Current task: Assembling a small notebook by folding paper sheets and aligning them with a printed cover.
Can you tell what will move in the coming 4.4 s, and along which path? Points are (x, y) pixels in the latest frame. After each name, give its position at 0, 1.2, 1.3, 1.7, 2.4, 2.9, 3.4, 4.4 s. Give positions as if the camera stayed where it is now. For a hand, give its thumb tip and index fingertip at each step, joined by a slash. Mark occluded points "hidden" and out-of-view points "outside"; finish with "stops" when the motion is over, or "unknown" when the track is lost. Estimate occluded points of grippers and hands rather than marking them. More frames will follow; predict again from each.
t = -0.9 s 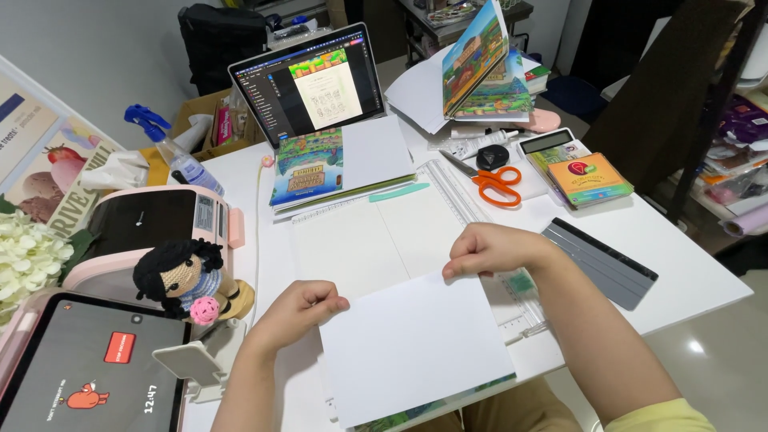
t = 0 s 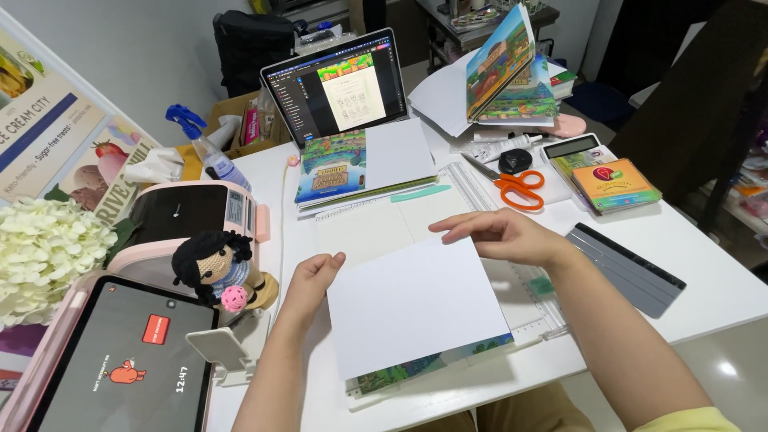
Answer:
Stardew Valley printed cover sheet: (416, 310) (413, 278) (412, 280) (409, 273) (404, 261) (381, 211) (577, 78) (601, 106)
left hand: (339, 252)/(331, 278) (360, 270)/(346, 239) (359, 265)/(346, 242) (350, 262)/(344, 258) (312, 253)/(315, 257) (343, 257)/(325, 260) (386, 282)/(384, 281) (384, 297)/(381, 303)
right hand: (472, 249)/(440, 236) (453, 240)/(450, 208) (449, 237)/(447, 215) (452, 239)/(459, 236) (507, 224)/(462, 198) (444, 253)/(417, 219) (601, 127)/(614, 82) (629, 127)/(628, 114)

